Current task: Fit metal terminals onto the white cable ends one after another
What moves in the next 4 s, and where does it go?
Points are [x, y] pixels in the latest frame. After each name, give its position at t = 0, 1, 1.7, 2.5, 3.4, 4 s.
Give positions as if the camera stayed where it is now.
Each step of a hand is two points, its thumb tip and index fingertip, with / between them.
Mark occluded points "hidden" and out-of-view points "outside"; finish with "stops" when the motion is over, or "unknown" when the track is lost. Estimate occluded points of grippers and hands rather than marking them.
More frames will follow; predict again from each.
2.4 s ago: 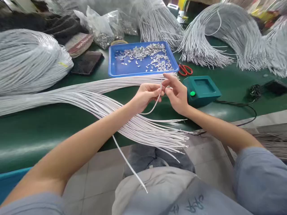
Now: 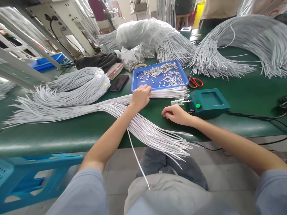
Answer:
left hand: [148, 92]/[150, 92] [171, 112]/[168, 110] [171, 114]/[167, 110] [171, 109]/[167, 110] [171, 111]/[170, 112] [170, 110]/[170, 110]
right hand: [167, 113]/[162, 117] [168, 105]/[165, 97] [167, 105]/[169, 105] [170, 104]/[171, 105] [165, 104]/[171, 101] [166, 104]/[171, 102]

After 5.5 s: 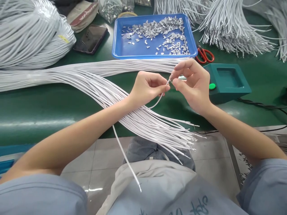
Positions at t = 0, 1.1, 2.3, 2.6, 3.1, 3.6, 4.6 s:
white cable: [157, 103] [157, 88] [158, 85] [151, 96] [160, 97] [161, 97] [169, 104]
left hand: [175, 91]/[168, 90] [168, 83]/[164, 89] [163, 83]/[165, 88] [161, 77]/[166, 67] [175, 86]/[176, 76] [175, 87]/[174, 80] [185, 105]/[185, 106]
right hand: [169, 78]/[174, 74] [166, 87]/[185, 82] [166, 83]/[171, 87] [176, 78]/[170, 73] [186, 84]/[185, 82] [186, 83]/[186, 82] [206, 53]/[194, 54]

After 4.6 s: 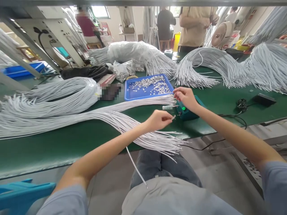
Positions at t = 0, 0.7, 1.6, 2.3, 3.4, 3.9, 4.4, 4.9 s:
left hand: [172, 121]/[172, 121] [131, 101]/[132, 105] [164, 102]/[165, 105] [157, 107]/[156, 108] [159, 110]/[156, 110] [158, 107]/[155, 108] stops
right hand: [175, 93]/[170, 94] [152, 122]/[147, 127] [150, 114]/[150, 118] [155, 105]/[153, 102] [155, 103]/[156, 101] [159, 103]/[160, 102] [155, 105]/[158, 101] [156, 106]/[157, 101]

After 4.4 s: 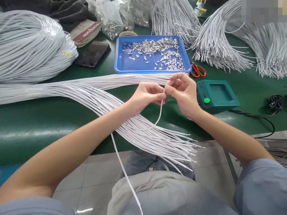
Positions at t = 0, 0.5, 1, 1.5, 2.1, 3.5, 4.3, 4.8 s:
left hand: [171, 98]/[166, 95] [172, 97]/[167, 95] [173, 98]/[167, 95] [170, 91]/[164, 92] [171, 93]/[166, 97] [168, 90]/[165, 95] [172, 94]/[167, 98] [171, 93]/[166, 96]
right hand: [164, 88]/[170, 81] [165, 89]/[168, 81] [163, 87]/[170, 79] [166, 86]/[168, 79] [165, 87]/[161, 78] [167, 84]/[160, 81] [163, 87]/[165, 76] [167, 82]/[167, 75]

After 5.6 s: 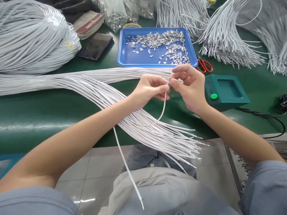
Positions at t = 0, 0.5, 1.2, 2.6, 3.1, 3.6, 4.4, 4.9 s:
white cable: [163, 111] [163, 111] [158, 109] [161, 108] [165, 110] [166, 109] [164, 109] [171, 111]
left hand: [177, 88]/[169, 89] [177, 88]/[168, 89] [167, 81]/[167, 85] [173, 86]/[177, 84] [175, 95]/[176, 87] [177, 94]/[176, 87] [174, 95]/[175, 88] [185, 110]/[186, 110]
right hand: [167, 78]/[170, 73] [169, 80]/[170, 73] [172, 79]/[170, 71] [189, 81]/[186, 77] [189, 92]/[189, 90] [188, 91]/[190, 92] [198, 77]/[190, 75] [201, 68]/[186, 69]

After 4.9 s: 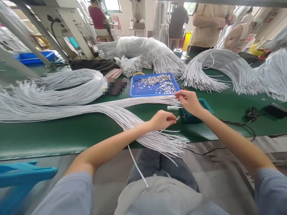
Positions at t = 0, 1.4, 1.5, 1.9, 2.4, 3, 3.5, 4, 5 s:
white cable: [166, 124] [175, 135] stops
left hand: [175, 122]/[176, 122] [186, 127]/[182, 132] [174, 105]/[175, 114] [163, 111]/[162, 112] [163, 111]/[161, 112] [164, 114]/[162, 114] [163, 111]/[162, 113] stops

